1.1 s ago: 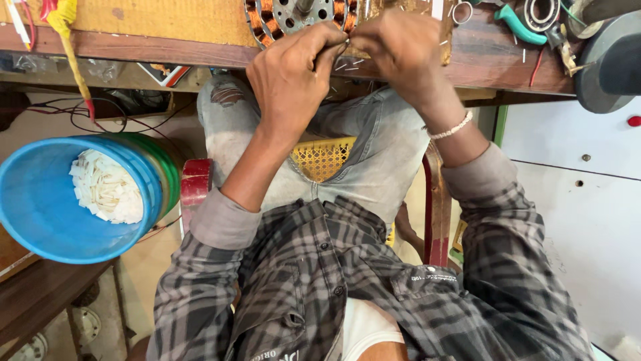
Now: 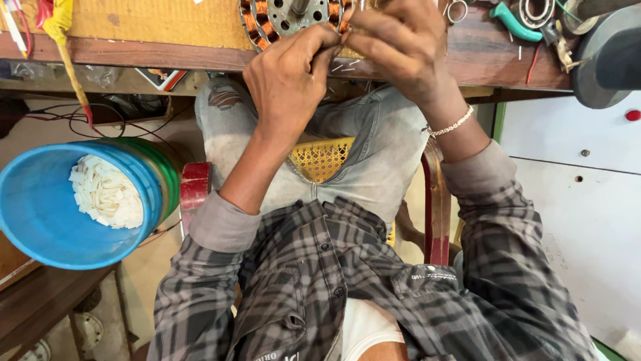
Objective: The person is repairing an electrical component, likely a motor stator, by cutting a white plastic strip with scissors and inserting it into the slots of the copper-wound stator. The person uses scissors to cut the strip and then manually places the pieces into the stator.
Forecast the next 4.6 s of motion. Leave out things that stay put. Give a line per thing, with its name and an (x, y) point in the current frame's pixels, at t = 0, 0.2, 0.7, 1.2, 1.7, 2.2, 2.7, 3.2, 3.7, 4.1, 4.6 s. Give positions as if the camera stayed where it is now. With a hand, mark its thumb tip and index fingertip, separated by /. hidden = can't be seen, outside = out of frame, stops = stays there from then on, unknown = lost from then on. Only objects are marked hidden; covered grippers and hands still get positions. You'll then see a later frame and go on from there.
copper-wound motor stator: (297, 10) (297, 10) (297, 10) (297, 10) (297, 10) (297, 10) (297, 10) outside (279, 18) stops
metal scissors: (459, 7) (459, 7) (459, 7) (459, 7) (459, 7) (459, 7) hidden hidden hidden (399, 174) (349, 137)
thin copper lead wire: (342, 39) (344, 42) (343, 36) (345, 37) (345, 38) (342, 32) (347, 34) (320, 36) (291, 37) (267, 39) (265, 80)
left hand: (335, 41)/(330, 36) (335, 43)/(331, 37) (333, 41)/(330, 35) (333, 41)/(331, 34) (334, 40)/(332, 33) (332, 38)/(329, 33) (335, 40)/(333, 31) (260, 36)/outside outside (268, 51)/(258, 36) (259, 96)/(263, 91)
right hand: (360, 41)/(358, 35) (345, 34)/(355, 33) (354, 50)/(359, 36) (375, 5)/outside (364, 21)/(357, 47) (357, 45)/(350, 32) (420, 14)/(420, 22) unknown

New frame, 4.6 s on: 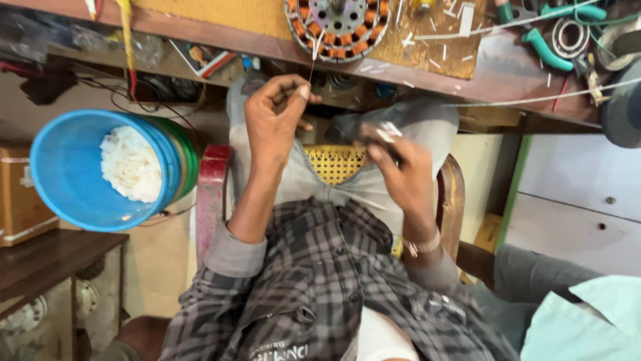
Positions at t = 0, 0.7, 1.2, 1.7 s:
metal scissors: (381, 137) (335, 83) (384, 110) (327, 88)
thin copper lead wire: (311, 72) (321, 83) (295, 69) (296, 75)
left hand: (304, 86)/(307, 82) (315, 104)/(319, 99) (295, 80)/(290, 53) (285, 91)/(296, 102)
right hand: (372, 147)/(369, 133) (355, 102)/(339, 83) (374, 120)/(374, 107) (329, 98)/(326, 82)

